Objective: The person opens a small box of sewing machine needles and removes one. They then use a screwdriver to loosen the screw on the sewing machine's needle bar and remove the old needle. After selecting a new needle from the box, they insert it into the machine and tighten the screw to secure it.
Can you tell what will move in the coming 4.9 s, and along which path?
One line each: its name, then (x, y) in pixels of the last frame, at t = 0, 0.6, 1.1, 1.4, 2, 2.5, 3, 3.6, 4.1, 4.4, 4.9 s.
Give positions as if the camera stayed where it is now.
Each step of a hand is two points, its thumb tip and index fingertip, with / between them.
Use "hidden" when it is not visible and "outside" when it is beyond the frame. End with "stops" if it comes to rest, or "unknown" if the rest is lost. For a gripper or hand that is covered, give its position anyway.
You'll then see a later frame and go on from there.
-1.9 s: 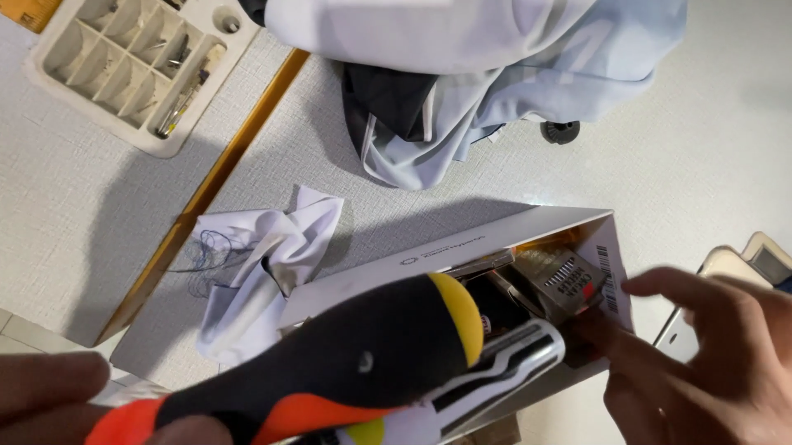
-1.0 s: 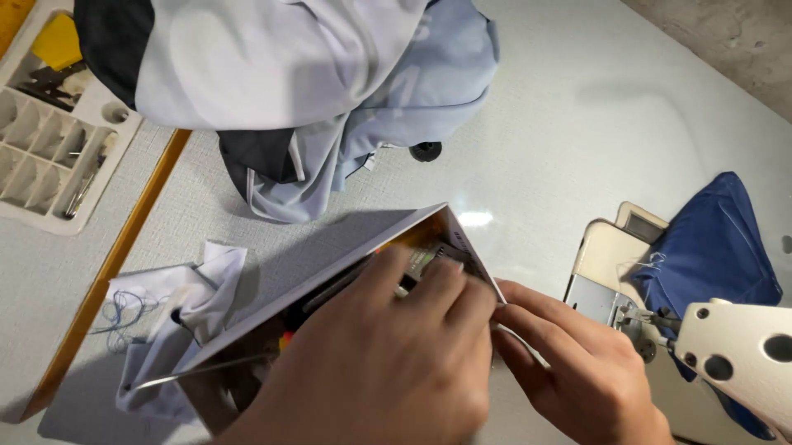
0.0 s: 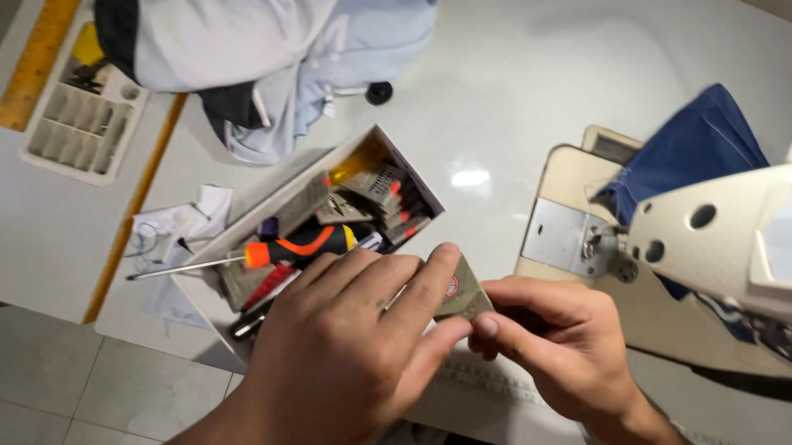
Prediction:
grey needle packet: (455, 292) (522, 386) (554, 413) (555, 423) (537, 372) (516, 372) (514, 383) (487, 314) (485, 327) stops
sewing machine needle: hidden hidden hidden hidden hidden hidden (465, 368) outside outside outside outside
left hand: (473, 318)/(451, 251) (512, 394)/(532, 372) outside/(557, 436) outside/(544, 426) (534, 414)/(561, 403) (487, 370)/(492, 359) (461, 375)/(456, 375) outside outside outside outside/(504, 442)
right hand: (481, 326)/(468, 306) (534, 380)/(522, 358) (559, 392)/(545, 372) (551, 393)/(543, 369) (531, 387)/(531, 367) (517, 384)/(507, 371) (533, 388)/(515, 380) (502, 334)/(499, 306) outside/(513, 440) outside outside/(523, 438)

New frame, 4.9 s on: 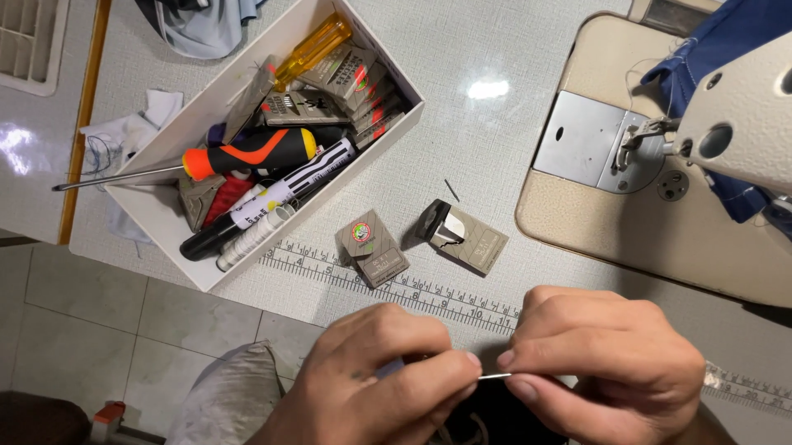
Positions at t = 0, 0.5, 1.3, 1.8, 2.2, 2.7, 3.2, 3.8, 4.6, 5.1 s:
grey needle packet: (468, 240) (464, 241) (458, 281) (481, 281) (474, 289) (489, 301) (486, 303) (488, 300) (498, 304) (493, 295)
sewing machine needle: (495, 376) (416, 255) (492, 319) (491, 334) (441, 310) (476, 328) (475, 310) (476, 302) hidden hidden
left hand: (470, 384)/(474, 370) (412, 258)/(416, 260) (459, 338)/(477, 310) (472, 359)/(469, 331) (415, 320)/(423, 308) (445, 329)/(455, 331) (453, 313)/(464, 305) (452, 301)/(460, 298) (461, 321)/(479, 302) (458, 320)/(467, 280)
right hand: (509, 377)/(505, 367) (458, 262)/(475, 217) (465, 320)/(470, 250) (487, 287)/(481, 266) (497, 290)/(489, 276) (505, 298)/(493, 282) (504, 303)/(493, 281) (504, 301)/(493, 279) (506, 304)/(494, 278) (508, 296)/(500, 262)

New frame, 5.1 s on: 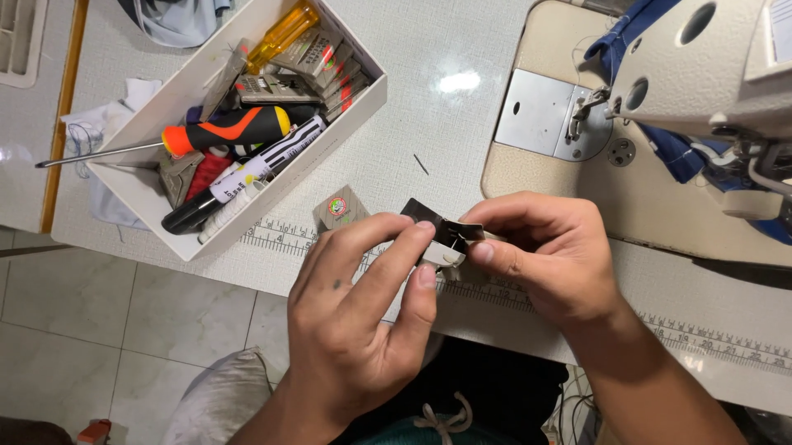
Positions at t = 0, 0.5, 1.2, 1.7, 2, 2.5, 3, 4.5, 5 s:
grey needle packet: (453, 241) (459, 241) (500, 278) (503, 287) (485, 290) (434, 239) (418, 263) hidden (181, 55)
left hand: (421, 263)/(428, 227) (432, 264)/(445, 228) (500, 316)/(491, 288) (503, 323)/(490, 301) (442, 301)/(386, 197) (431, 261)/(406, 197) (420, 275)/(398, 235) (235, 197)/(224, 185) (178, 74)/(157, 50)
right hand: (473, 252)/(466, 224) (473, 260)/(465, 226) (507, 263)/(484, 264) (509, 271)/(490, 274) (507, 262)/(483, 258) (477, 242)/(457, 217) (443, 265)/(438, 243) (373, 221)/(361, 203) (325, 58)/(309, 52)

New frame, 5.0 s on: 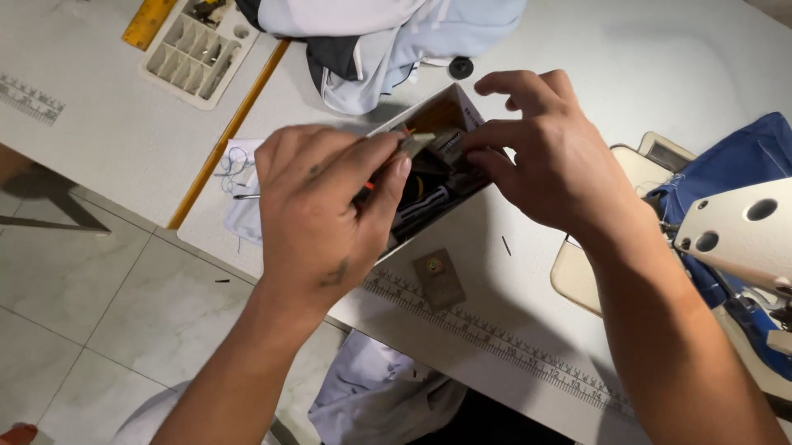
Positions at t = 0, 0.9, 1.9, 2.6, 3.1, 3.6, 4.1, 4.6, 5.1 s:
grey needle packet: (415, 145) (453, 137) (435, 105) (404, 76) (439, 83) (368, 46) (362, 47) (362, 41) (376, 50)
grey needle packet: hidden (531, 178) (531, 146) (531, 142) (475, 103) (422, 72) (415, 68) (414, 65) (425, 78)
grey needle packet: hidden hidden hidden hidden hidden hidden (445, 118) (439, 122) (487, 130)
left hand: (405, 156)/(400, 138) (425, 130)/(432, 136) (451, 156)/(431, 131) (420, 102)/(421, 100) (446, 116)/(460, 102) (403, 84)/(393, 81) (398, 77)/(389, 76) (394, 73)/(388, 72) (410, 86)/(397, 76)
right hand: (473, 156)/(461, 148) (577, 174)/(554, 160) (547, 153)/(548, 137) (551, 154)/(547, 136) (492, 114)/(488, 81) (453, 134)/(452, 120) (436, 124)/(435, 107) (453, 133)/(460, 128) (534, 115)/(522, 119)

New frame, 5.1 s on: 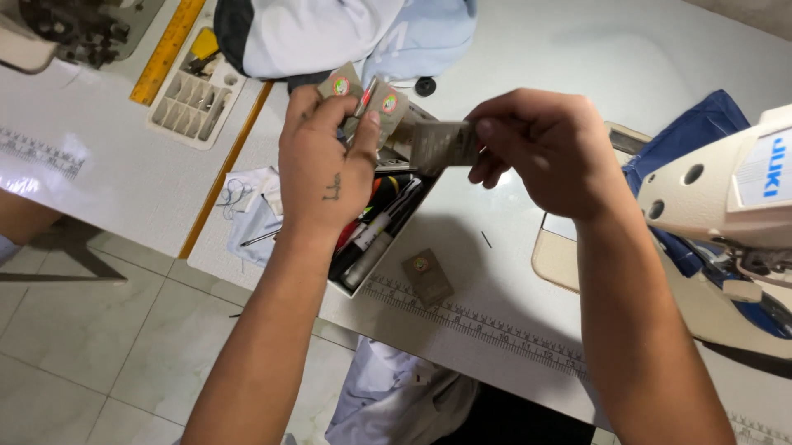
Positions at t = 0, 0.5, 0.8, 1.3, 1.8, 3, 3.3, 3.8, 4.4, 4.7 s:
grey needle packet: (339, 89) (372, 114) (396, 134) (396, 143) stops
grey needle packet: (385, 108) (399, 132) (418, 144) hidden hidden hidden hidden hidden hidden hidden
grey needle packet: (443, 145) (475, 202) (490, 205) (518, 192) (533, 268) (536, 303) (532, 306) (517, 317) (520, 328) (518, 331)
left hand: (372, 115)/(360, 108) (398, 147)/(389, 133) (412, 148)/(405, 154) (490, 223)/(498, 186) (518, 267)/(535, 242) (528, 313)/(533, 309) (525, 316)/(527, 314) (492, 323)/(498, 322) (492, 333)/(497, 331) (489, 338)/(496, 334)
right hand: (481, 127)/(472, 132) (517, 206)/(502, 155) (527, 218)/(518, 160) (539, 174)/(539, 126) (543, 285)/(508, 234) (544, 321)/(513, 270) (545, 321)/(509, 273) (544, 333)/(499, 282) (550, 339)/(503, 292) (552, 343)/(502, 296)

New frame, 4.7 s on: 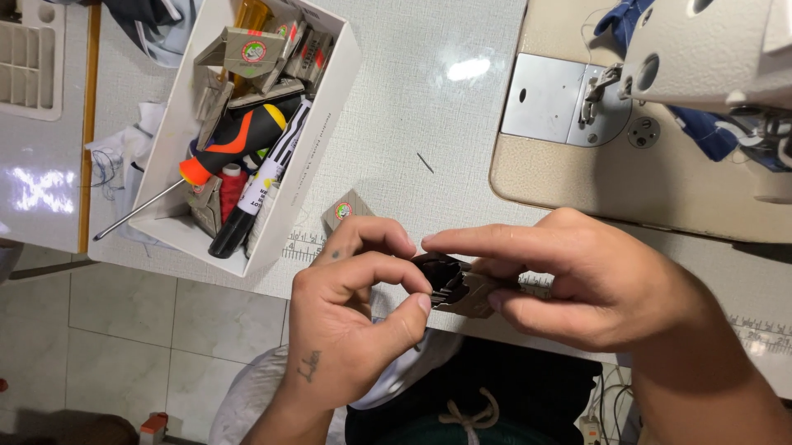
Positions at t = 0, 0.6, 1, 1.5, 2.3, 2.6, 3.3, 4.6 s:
grey needle packet: (455, 286) (458, 281) (460, 280) (464, 284) (465, 250) (478, 200) outside outside
sewing machine needle: hidden (448, 299) (448, 298) (447, 300) (417, 383) (318, 411) (199, 405) (272, 375)
left hand: (425, 296)/(428, 292) (431, 298)/(434, 298) (432, 297)/(437, 297) (426, 298)/(432, 296) (379, 382)/(388, 381) (269, 419)/(279, 405) (172, 413)/(185, 408) (246, 385)/(244, 387)
right hand: (498, 296)/(426, 246) (462, 301)/(416, 249) (465, 299)/(422, 250) (466, 299)/(425, 255) (467, 269)/(436, 226) (482, 213)/(454, 161) outside (242, 60)/(248, 35)

